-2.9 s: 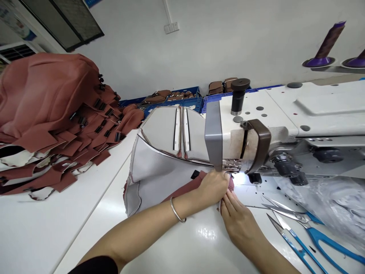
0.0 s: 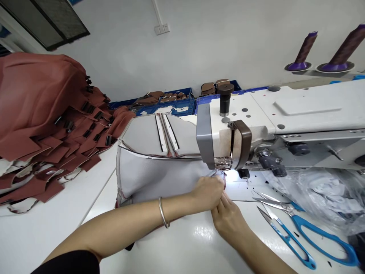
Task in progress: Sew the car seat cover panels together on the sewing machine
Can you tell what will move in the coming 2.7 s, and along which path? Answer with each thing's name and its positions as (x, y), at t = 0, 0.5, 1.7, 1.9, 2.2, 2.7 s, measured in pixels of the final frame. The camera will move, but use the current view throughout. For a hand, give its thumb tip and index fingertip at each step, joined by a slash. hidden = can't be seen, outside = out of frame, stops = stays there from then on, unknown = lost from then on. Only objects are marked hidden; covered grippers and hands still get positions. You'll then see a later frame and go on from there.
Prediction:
left hand: (218, 194)/(220, 193) (219, 186)/(218, 189) (219, 187)/(221, 184) (219, 185)/(220, 183) stops
right hand: (217, 206)/(209, 199) (217, 201)/(209, 196) (226, 200)/(217, 190) (226, 201)/(217, 189) (228, 199)/(219, 186) (230, 196)/(220, 183)

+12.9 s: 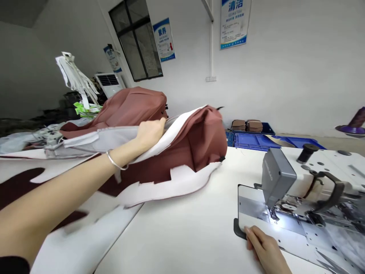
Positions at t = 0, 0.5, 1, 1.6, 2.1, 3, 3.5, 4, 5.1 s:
gray and red-brown car seat cover: (157, 160) (177, 211) (179, 204) (184, 243) (183, 249) (185, 251) (185, 208) (190, 192) (184, 215)
left hand: (165, 126)/(163, 125) outside/(211, 256) (237, 273)/(241, 268) (255, 233)/(255, 230) (240, 202)/(243, 204) (246, 222)/(244, 210) (244, 211)/(245, 200) (246, 203)/(243, 205) (256, 213)/(257, 212)
right hand: (246, 228)/(252, 248) (248, 236)/(233, 248) (233, 243)/(233, 242) (241, 264)/(243, 271) (246, 272)/outside (244, 267)/(238, 258) (248, 219)/(247, 228) outside (299, 236)/(297, 242)

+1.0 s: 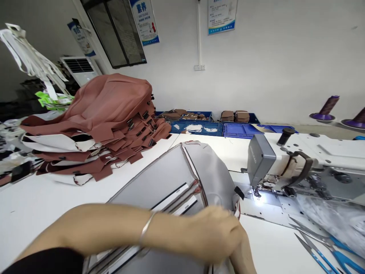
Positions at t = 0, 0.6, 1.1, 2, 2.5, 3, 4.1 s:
gray and red-brown car seat cover: (171, 194) (178, 229) (177, 234) (179, 235) (177, 198) (182, 183) (176, 204)
left hand: (226, 246)/(229, 241) (241, 211)/(241, 209) (229, 186)/(231, 188) (234, 203)/(232, 193) (232, 194)/(233, 185) (234, 187)/(231, 190) (242, 195)/(243, 193)
right hand: (222, 222)/(222, 222) (229, 238)/(231, 244) (234, 244)/(235, 250) (232, 241)/(227, 234) (235, 200)/(235, 208) (361, 229)/(359, 230) (277, 209)/(275, 214)

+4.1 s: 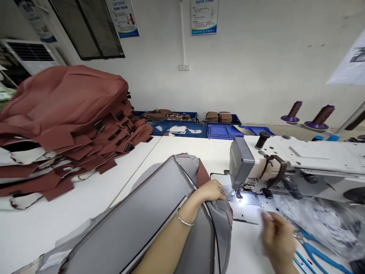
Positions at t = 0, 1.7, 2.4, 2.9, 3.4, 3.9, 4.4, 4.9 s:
gray and red-brown car seat cover: (154, 221) (167, 200) (197, 193) (195, 194) (152, 222) (154, 219) (153, 222) (154, 223)
small white fabric label: hidden outside outside outside (244, 224) (229, 206) (232, 204) (229, 201)
left hand: (225, 201)/(227, 199) (229, 197)/(226, 197) (237, 200)/(228, 196) (236, 199)/(229, 196) (226, 204)/(226, 202) (228, 204)/(227, 203) (222, 199)/(224, 197) (225, 206)/(224, 196)
right hand: (258, 213)/(256, 218) outside outside outside (245, 229)/(244, 240) (223, 208)/(227, 204) (234, 202)/(234, 205) (229, 203)/(229, 205)

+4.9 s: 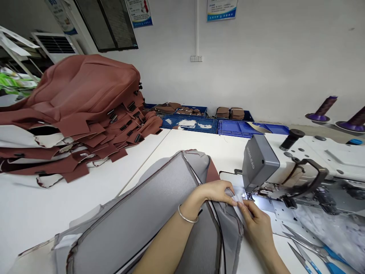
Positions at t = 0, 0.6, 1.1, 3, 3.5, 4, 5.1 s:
gray and red-brown car seat cover: (160, 215) (160, 217) (160, 215) (180, 201) (181, 203) hidden (201, 231)
small white fabric label: (240, 202) (239, 209) (240, 210) (250, 202) (250, 201) hidden hidden
right hand: (239, 204)/(238, 206) (237, 205)/(235, 212) (246, 217)/(239, 208) (258, 215)/(249, 211) (259, 217)/(249, 210) (276, 211)/(269, 203) (263, 223)/(252, 221)

